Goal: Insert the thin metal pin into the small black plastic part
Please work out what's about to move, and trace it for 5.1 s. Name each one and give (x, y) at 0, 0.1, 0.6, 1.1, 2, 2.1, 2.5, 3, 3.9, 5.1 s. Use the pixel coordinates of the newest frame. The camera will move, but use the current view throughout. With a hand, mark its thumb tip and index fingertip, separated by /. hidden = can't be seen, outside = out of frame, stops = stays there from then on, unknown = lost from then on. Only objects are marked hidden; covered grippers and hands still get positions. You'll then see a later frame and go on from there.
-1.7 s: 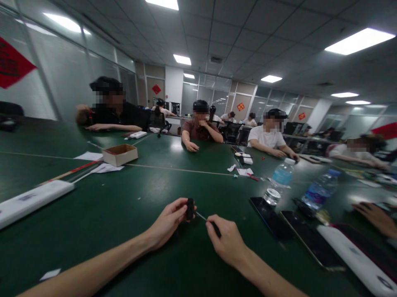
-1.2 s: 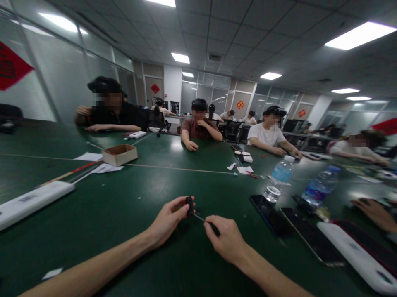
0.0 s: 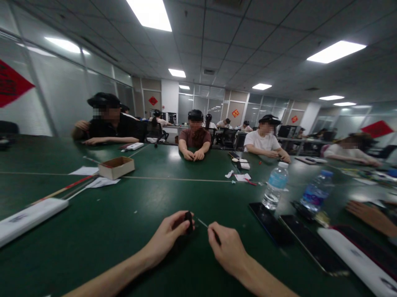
small black plastic part: (189, 221) (188, 220) (188, 219) (189, 222) (187, 222) (188, 222) (190, 223) (187, 224) (188, 225) (186, 233)
thin metal pin tool with black handle: (211, 230) (206, 237) (206, 237) (207, 236) (212, 226) (211, 229) (211, 223) (205, 226) (206, 230) (207, 239)
left hand: (190, 222)/(195, 216) (188, 219)/(194, 213) (188, 219)/(193, 211) (190, 224)/(196, 215) (189, 222)/(194, 217) (189, 222)/(194, 217) (191, 223)/(196, 220) (188, 220)/(195, 215) (190, 220)/(196, 215) (192, 232)/(198, 232)
right hand: (212, 230)/(209, 235) (207, 237)/(206, 241) (208, 236)/(207, 241) (208, 238)/(208, 240) (213, 228)/(211, 234) (211, 230)/(210, 236) (213, 230)/(208, 224) (209, 233)/(204, 223) (208, 235)/(202, 224) (211, 242)/(206, 239)

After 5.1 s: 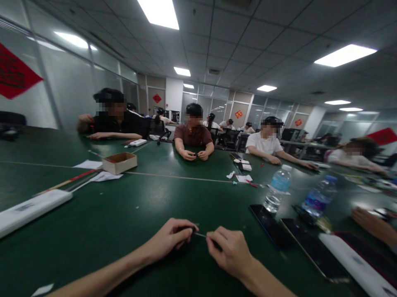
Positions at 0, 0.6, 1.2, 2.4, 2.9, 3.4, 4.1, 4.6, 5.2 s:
small black plastic part: (188, 230) (190, 231) (187, 228) (189, 227) (189, 219) (191, 219) (190, 219) stops
thin metal pin tool with black handle: (208, 238) (208, 239) (208, 239) (208, 238) (208, 232) (209, 232) (208, 233) (208, 227) (206, 233)
left hand: (194, 230)/(199, 230) (192, 227)/(198, 234) (190, 217)/(196, 225) (190, 223)/(197, 216) (191, 220)/(194, 213) (193, 225)/(197, 211) (193, 224)/(197, 214) (189, 216)/(195, 208) (188, 215)/(194, 208)
right hand: (212, 241)/(207, 237) (211, 242)/(207, 240) (210, 241)/(206, 239) (210, 240)/(206, 239) (210, 238)/(206, 233) (211, 237)/(206, 232) (211, 238)/(208, 236) (211, 236)/(206, 225) (208, 238)/(204, 230)

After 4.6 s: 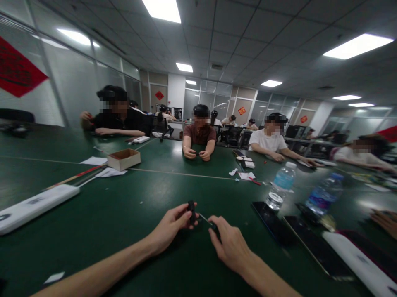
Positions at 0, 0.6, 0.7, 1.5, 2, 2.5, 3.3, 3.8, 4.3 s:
left hand: (191, 212)/(197, 205) (190, 211)/(196, 204) (190, 211)/(196, 204) (191, 212)/(197, 208) (192, 216)/(199, 211) (197, 221)/(202, 220) (193, 217)/(199, 208) (193, 216)/(199, 212) (193, 216)/(199, 213)
right hand: (213, 231)/(208, 221) (210, 234)/(206, 225) (210, 234)/(207, 224) (211, 232)/(208, 230) (212, 232)/(212, 234) (215, 227)/(213, 229) (212, 231)/(213, 234) stops

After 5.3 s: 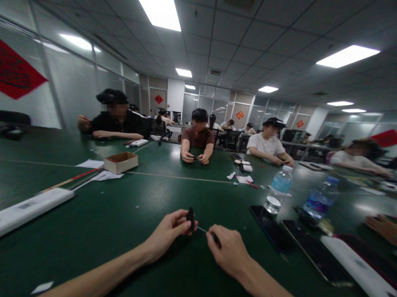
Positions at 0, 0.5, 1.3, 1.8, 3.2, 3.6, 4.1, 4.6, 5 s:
left hand: (192, 222)/(196, 216) (192, 223)/(196, 217) (193, 223)/(196, 219) (193, 224)/(196, 218) (191, 226)/(195, 222) (192, 227)/(195, 221) (189, 231)/(193, 222) stops

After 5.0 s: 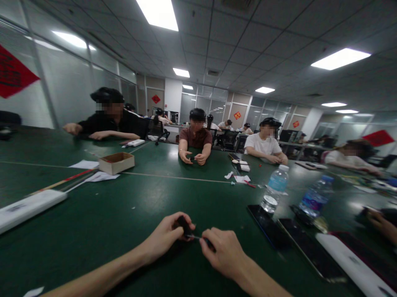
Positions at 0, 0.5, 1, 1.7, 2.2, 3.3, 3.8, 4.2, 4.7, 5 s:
thin metal pin tool with black handle: (203, 239) (203, 237) (203, 237) (204, 235) (205, 235) (205, 234) (205, 235) (206, 234) (205, 236) (208, 232)
left hand: (186, 231)/(191, 224) (188, 228)/(193, 222) (187, 232)/(192, 226) (186, 226)/(189, 220) (187, 222)/(190, 217) (190, 229)/(195, 221) stops

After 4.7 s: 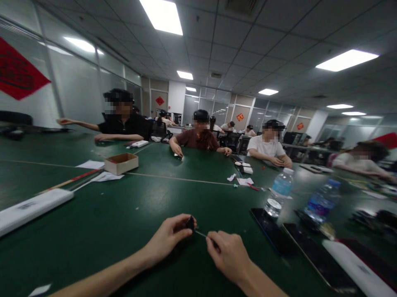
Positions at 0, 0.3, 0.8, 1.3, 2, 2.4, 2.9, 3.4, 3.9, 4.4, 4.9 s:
small black plastic part: (190, 224) (191, 226) (189, 223) (187, 223) (184, 225) (185, 226) (183, 232) (178, 243) (179, 218) stops
thin metal pin tool with black handle: (208, 238) (212, 235) (208, 228) (205, 232) (206, 233) (205, 232) (206, 240) (205, 250) (211, 240) (222, 224) (192, 224)
left hand: (193, 231)/(198, 225) (195, 233)/(200, 227) (190, 219)/(197, 219) (187, 215)/(196, 218) (187, 215)/(193, 224) (187, 216)/(194, 216) (189, 221)/(195, 226) (189, 231)/(193, 241) (181, 210)/(188, 213) (179, 209)/(185, 213) (177, 209)/(183, 216)
right hand: (211, 239)/(209, 242) (213, 238)/(208, 237) (212, 236)/(206, 226) (209, 239)/(202, 226) (209, 240)/(202, 226) (208, 240)/(202, 226) (209, 250)/(201, 235) (210, 258)/(200, 246) (213, 244)/(208, 238) (215, 227)/(218, 232) (189, 236)/(191, 232)

